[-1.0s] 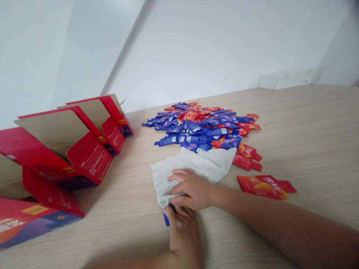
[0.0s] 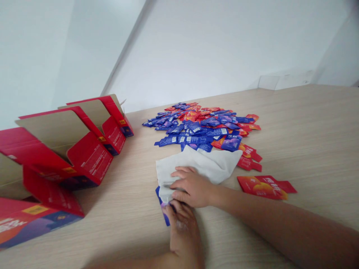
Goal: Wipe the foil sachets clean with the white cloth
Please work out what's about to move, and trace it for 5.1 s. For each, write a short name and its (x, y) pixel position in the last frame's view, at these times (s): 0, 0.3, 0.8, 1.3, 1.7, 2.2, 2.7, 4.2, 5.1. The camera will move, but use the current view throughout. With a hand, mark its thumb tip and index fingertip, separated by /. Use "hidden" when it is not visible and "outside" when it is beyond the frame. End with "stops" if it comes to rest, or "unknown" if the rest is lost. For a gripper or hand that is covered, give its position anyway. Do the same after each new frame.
right hand: (173, 197)/(169, 189) (173, 204)/(170, 197) (173, 203)/(170, 197) (173, 202)/(170, 193) (172, 196)/(170, 188) (172, 201)/(169, 193) (173, 205)/(170, 198) (172, 200)/(171, 193) (172, 205)/(168, 197)

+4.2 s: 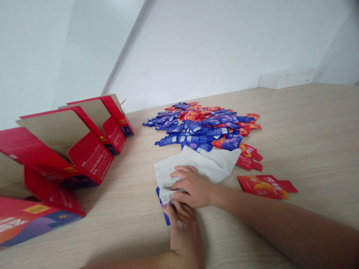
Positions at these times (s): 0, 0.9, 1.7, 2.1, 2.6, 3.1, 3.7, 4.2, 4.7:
right hand: (172, 199)/(171, 192) (173, 205)/(168, 196) (173, 207)/(169, 198) (173, 204)/(169, 194) stops

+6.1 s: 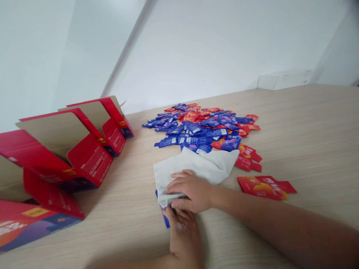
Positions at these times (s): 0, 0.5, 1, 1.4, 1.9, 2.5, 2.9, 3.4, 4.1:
right hand: (172, 208)/(165, 197) (172, 203)/(165, 193) (172, 201)/(167, 189) (171, 199)/(167, 193) stops

